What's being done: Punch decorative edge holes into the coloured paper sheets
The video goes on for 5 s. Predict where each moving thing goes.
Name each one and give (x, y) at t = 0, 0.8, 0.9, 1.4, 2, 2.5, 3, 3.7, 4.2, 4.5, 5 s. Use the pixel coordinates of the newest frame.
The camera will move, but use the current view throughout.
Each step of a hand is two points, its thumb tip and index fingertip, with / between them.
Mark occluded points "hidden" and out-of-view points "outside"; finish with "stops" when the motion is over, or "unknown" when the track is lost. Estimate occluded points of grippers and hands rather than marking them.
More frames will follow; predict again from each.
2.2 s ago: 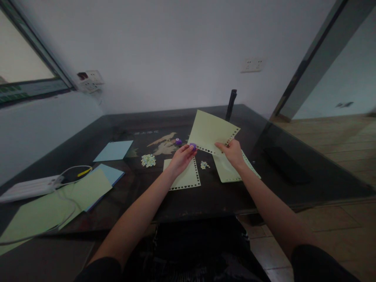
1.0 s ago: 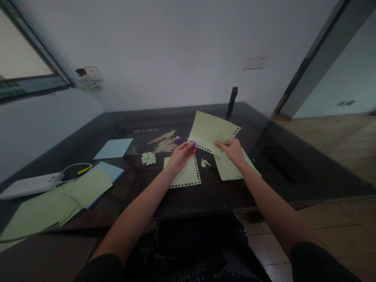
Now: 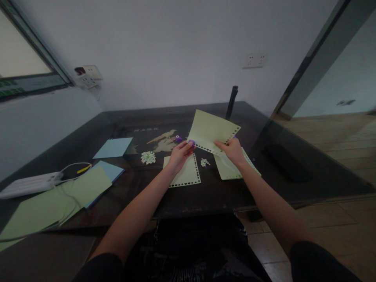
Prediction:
green paper sheet with punched edges: (211, 131) (211, 131) (211, 131) (211, 131) (212, 130) (215, 128) (219, 125) (237, 116) (237, 116) (231, 120) (220, 129)
small purple craft punch: (192, 143) (191, 143) (190, 143) (191, 143) (192, 143) (194, 145) (196, 146) (210, 143) stops
left hand: (193, 144)/(191, 142) (192, 143)/(192, 142) (192, 143)/(192, 142) (192, 143)/(192, 142) (193, 143)/(193, 143) (194, 144)/(195, 143) (196, 145)/(197, 144) (210, 145)/(210, 145) (214, 142)/(213, 147) (212, 140)/(210, 141) (202, 127)/(201, 129)
right hand: (215, 143)/(214, 138) (214, 143)/(214, 139) (214, 143)/(213, 138) (214, 143)/(214, 139) (216, 142)/(215, 139) (218, 140)/(218, 138) (222, 136)/(222, 135) (236, 129)/(235, 129) (237, 128)/(235, 127) (233, 131)/(231, 129) (226, 137)/(225, 137)

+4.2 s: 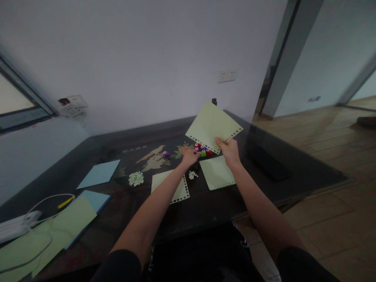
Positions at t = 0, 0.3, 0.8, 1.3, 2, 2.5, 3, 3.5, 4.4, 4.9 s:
green paper sheet with punched edges: (213, 128) (209, 131) (197, 142) (199, 147) (218, 171) (218, 171) (218, 172) (218, 171) (199, 176) (199, 176)
left hand: (201, 153)/(200, 157) (198, 151)/(197, 152) (184, 141)/(184, 143) (191, 149)/(186, 147) (207, 172)/(207, 169) (205, 174)/(206, 172) (205, 173)/(207, 172) (204, 170)/(205, 169) (175, 181)/(176, 171) (168, 176)/(170, 169)
right hand: (215, 138)/(215, 137) (213, 141)/(212, 139) (207, 147)/(208, 147) (220, 143)/(221, 135) (232, 166)/(231, 160) (232, 168)/(231, 162) (233, 167)/(232, 165) (234, 166)/(233, 163) (185, 174)/(185, 170) (182, 167)/(181, 166)

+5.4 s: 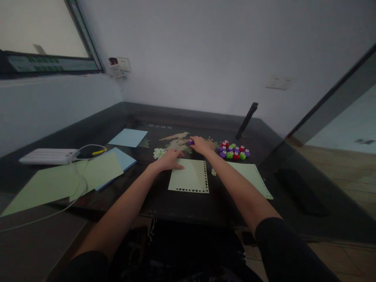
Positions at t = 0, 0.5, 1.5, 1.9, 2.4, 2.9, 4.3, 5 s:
green paper sheet with punched edges: (189, 175) (190, 174) (186, 177) (184, 180) (195, 178) (204, 156) (200, 142) (203, 142)
small purple craft punch: (192, 142) (193, 143) (193, 157) (196, 159) (214, 151) (221, 157) (215, 163) (210, 166)
left hand: (183, 167)/(184, 157) (182, 168)/(182, 159) (177, 166)/(180, 164) (177, 166)/(180, 165) (185, 164)/(185, 163) (188, 149)/(187, 149) (194, 157)/(192, 157) (195, 158)/(194, 161)
right hand: (191, 145)/(190, 138) (191, 147)/(192, 142) (191, 159)/(194, 156) (194, 162)/(192, 158) (210, 156)/(210, 148) (218, 161)/(218, 153) (218, 161)/(216, 158) (210, 167)/(209, 164)

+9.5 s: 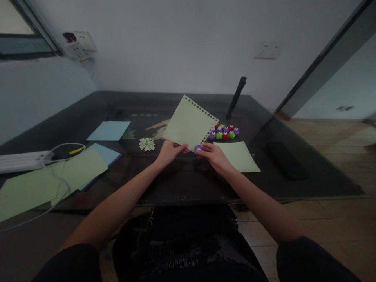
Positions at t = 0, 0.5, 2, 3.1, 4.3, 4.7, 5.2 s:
green paper sheet with punched edges: (190, 125) (191, 124) (191, 124) (182, 119) (189, 129) (191, 132) (194, 135)
small purple craft punch: (198, 148) (199, 149) (201, 148) (195, 147) (237, 121) (234, 112) (223, 122)
left hand: (188, 146)/(188, 147) (189, 146)/(188, 147) (190, 146)/(190, 148) (182, 139)/(181, 145) (181, 142)/(180, 143) (183, 145)/(183, 144) (185, 146)/(185, 146)
right hand: (196, 152)/(199, 147) (196, 152)/(198, 148) (198, 149)/(199, 146) (199, 143)/(194, 146) (235, 121)/(235, 118) (231, 115)/(232, 113) (222, 124)/(221, 122)

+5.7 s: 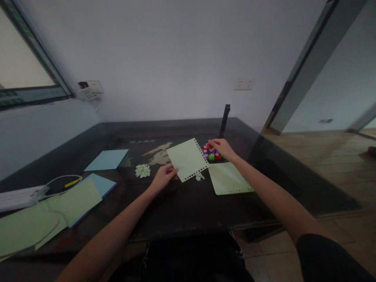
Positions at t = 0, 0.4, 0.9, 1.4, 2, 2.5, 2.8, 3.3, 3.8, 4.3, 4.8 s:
green paper sheet with punched edges: (187, 159) (197, 157) (226, 170) (231, 177) stops
left hand: (180, 170)/(180, 169) (185, 164)/(184, 161) (210, 171)/(208, 166) (214, 180)/(214, 175) (212, 171)/(211, 165) (214, 171)/(213, 164) (208, 169)/(208, 162) (192, 204)/(188, 208) (192, 220)/(189, 223) (194, 217)/(188, 219) (190, 210)/(184, 214)
right hand: (209, 142)/(207, 146) (211, 153)/(213, 151) (237, 164)/(237, 158) (243, 173)/(241, 170) (245, 171)/(243, 167) (245, 173)/(242, 169) (245, 170)/(243, 168) (203, 195)/(210, 202) (197, 214)/(205, 219) (194, 218)/(202, 218) (195, 209)/(206, 216)

